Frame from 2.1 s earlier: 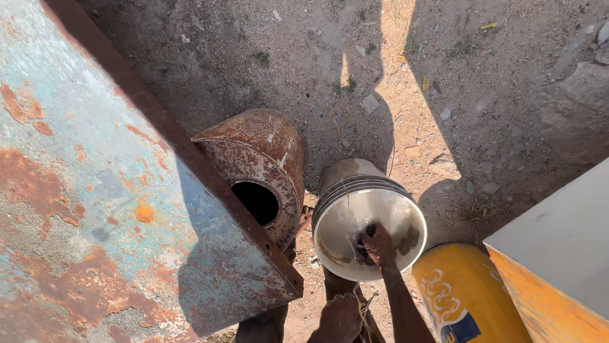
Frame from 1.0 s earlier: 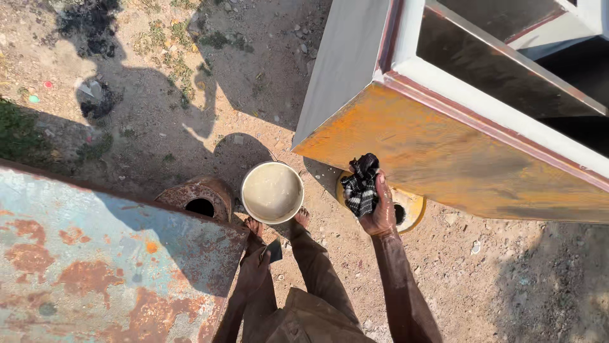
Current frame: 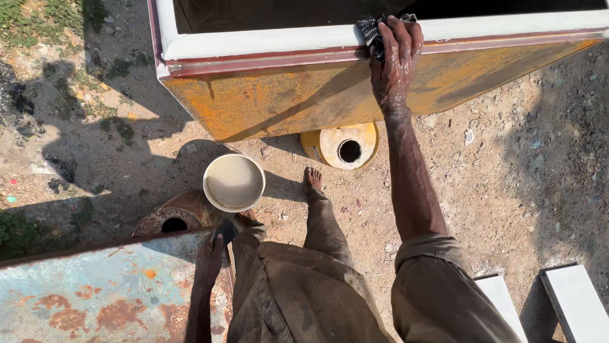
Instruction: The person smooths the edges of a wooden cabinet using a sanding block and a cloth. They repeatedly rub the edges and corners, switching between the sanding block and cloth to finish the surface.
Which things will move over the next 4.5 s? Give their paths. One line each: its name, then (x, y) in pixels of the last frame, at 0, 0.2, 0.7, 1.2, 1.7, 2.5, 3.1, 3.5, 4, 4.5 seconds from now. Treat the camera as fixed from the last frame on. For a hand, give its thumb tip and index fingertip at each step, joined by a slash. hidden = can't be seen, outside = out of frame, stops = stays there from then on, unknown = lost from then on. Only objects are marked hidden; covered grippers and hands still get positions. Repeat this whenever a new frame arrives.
black and white striped cloth: (377, 34) (444, 30) (575, 33) (578, 30) (380, 48) (138, 130) (229, 208) (260, 234) (256, 237) (224, 157)
dark folded sandpaper sheet: (225, 232) (244, 219) (286, 202) (286, 199) (269, 205) (132, 240) (242, 205) (237, 185) (241, 187) (257, 59)
left hand: (221, 230)/(222, 231) (240, 216)/(239, 226) (285, 201)/(276, 197) (286, 200)/(277, 195) (267, 201)/(261, 192) (107, 246)/(120, 226) (230, 209)/(234, 204) (257, 222)/(251, 218) (254, 225)/(256, 221) (238, 165)/(220, 140)
right hand: (374, 47)/(382, 25) (442, 39)/(455, 21) (588, 18)/(601, 6) (585, 30)/(585, 20) (372, 57)/(387, 37) (119, 113)/(114, 92) (244, 185)/(246, 182) (230, 186)/(230, 171) (237, 186)/(241, 184) (250, 102)/(244, 71)

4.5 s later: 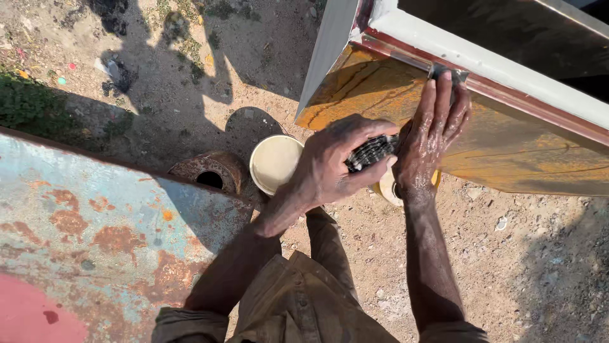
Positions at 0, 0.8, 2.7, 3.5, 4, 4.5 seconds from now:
black and white striped cloth: (371, 152) (334, 133) (523, 140) (520, 140) (539, 137) (378, 217)
dark folded sandpaper sheet: (445, 76) (331, 87) (582, 190) (573, 192) (549, 174) (515, 147)
left hand: (379, 166)/(380, 135) (351, 142)/(348, 114) (505, 152)/(525, 156) (504, 151)/(523, 157) (519, 147)/(538, 155) (386, 210)/(382, 193)
right hand: (403, 110)/(427, 81) (359, 99)/(374, 60) (588, 180)/outside (599, 195)/outside (559, 174)/(578, 158) (510, 161)/(543, 132)

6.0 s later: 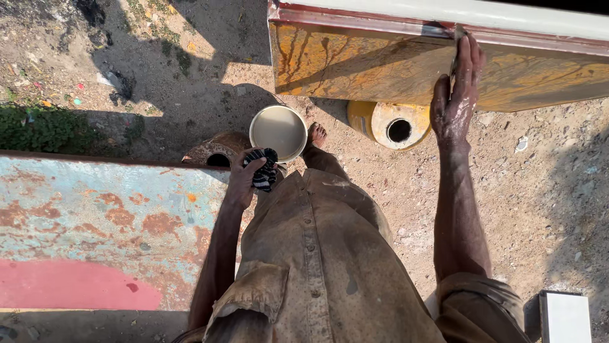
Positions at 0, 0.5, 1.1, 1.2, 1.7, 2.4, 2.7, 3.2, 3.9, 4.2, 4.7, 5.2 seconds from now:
black and white striped cloth: (262, 169) (217, 170) (225, 157) (237, 144) (252, 15) outside (265, 18) (249, 21) (308, 17) (269, 37) (257, 86) (362, 81)
dark folded sandpaper sheet: (455, 48) (443, 108) (372, 97) (368, 99) (372, 93) (324, 8) (316, 6) (297, 10) (367, 16) (412, 20) (493, 28) (547, 32)
left hand: (264, 156)/(261, 147) (217, 158)/(210, 151) (207, 146)/(215, 133) (221, 131)/(225, 118) (259, 3)/outside (268, 24)/outside (276, 42)/(287, 16) (261, 41)/(272, 17) (312, 38)/(326, 9) (275, 55)/(294, 32) (249, 78)/(270, 85) (331, 82)/(354, 88)
right hand: (436, 78)/(454, 41) (443, 111)/(433, 97) (375, 101)/(371, 90) (370, 104)/(366, 94) (364, 99)/(379, 89) (323, 35)/(342, 17) (290, 52)/(301, 34) (269, 48)/(272, 20) (358, 3)/(392, 31) outside/(442, 20) outside/(512, 34) outside/(557, 40)

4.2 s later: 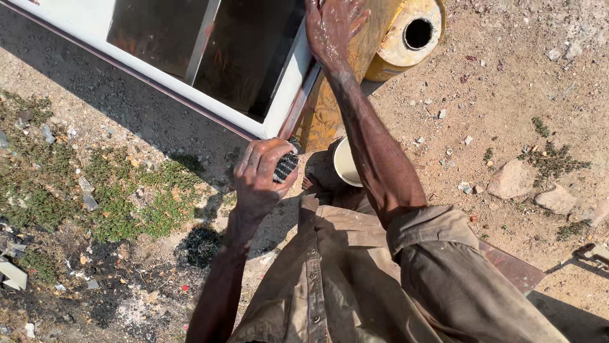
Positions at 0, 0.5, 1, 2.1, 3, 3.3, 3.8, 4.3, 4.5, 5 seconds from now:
black and white striped cloth: (285, 166) (314, 180) (347, 81) hidden (346, 78) (347, 75) (356, 63) (355, 72) (346, 101) (324, 175)
dark folded sandpaper sheet: (313, 19) outside outside outside hidden hidden outside outside outside outside
left hand: (298, 164)/(288, 146) (305, 182)/(317, 169) (335, 112)/(351, 92) (341, 93)/(356, 74) (342, 100)/(352, 80) (345, 96)/(353, 81) (352, 83)/(364, 68) (352, 90)/(366, 73) (358, 76)/(367, 63) (335, 174)/(328, 161)

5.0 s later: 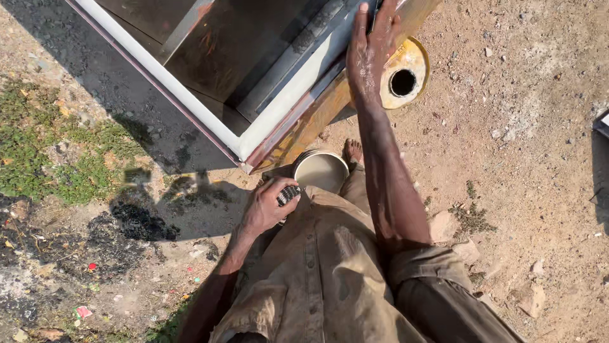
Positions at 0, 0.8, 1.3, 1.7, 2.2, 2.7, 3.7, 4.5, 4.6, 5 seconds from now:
black and white striped cloth: (287, 195) (246, 220) (238, 226) (240, 235) (251, 221) (315, 159) (303, 119) (348, 89) (353, 116) (268, 222)
dark folded sandpaper sheet: (373, 11) (265, 133) (252, 142) (245, 151) (301, 76) outside outside outside outside (267, 131)
left hand: (298, 197)/(295, 183) (258, 223)/(254, 207) (254, 230)/(247, 215) (257, 230)/(250, 214) (264, 224)/(259, 206) (311, 171)/(323, 145) (298, 139)/(309, 125) (340, 113)/(362, 93) (344, 133)/(359, 109) (279, 224)/(274, 208)
right hand: (358, 4)/outside (239, 149)/(274, 125) (226, 165)/(258, 142) (231, 156)/(261, 136) (276, 84)/(319, 62) outside outside outside outside (253, 151)/(278, 121)

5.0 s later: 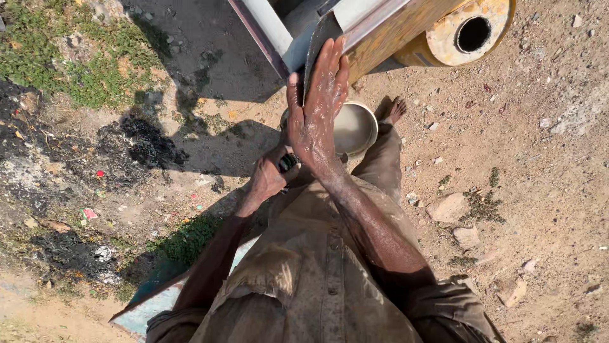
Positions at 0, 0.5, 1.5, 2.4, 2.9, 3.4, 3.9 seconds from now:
black and white striped cloth: (287, 163) (292, 182) (346, 131) (305, 56) outside outside hidden
dark folded sandpaper sheet: (322, 46) (282, 136) (345, 138) (401, 105) (401, 117) (462, 62) (485, 89)
left hand: (300, 167)/(296, 150) (303, 157)/(298, 146) (367, 119)/(352, 116) (323, 75)/(318, 49) outside outside unknown
right hand: (298, 69)/(338, 34) (296, 152)/(290, 132) (337, 127)/(336, 125) (402, 104)/(395, 95) (404, 115)/(398, 109) (471, 55)/(463, 48) (497, 78)/(491, 82)

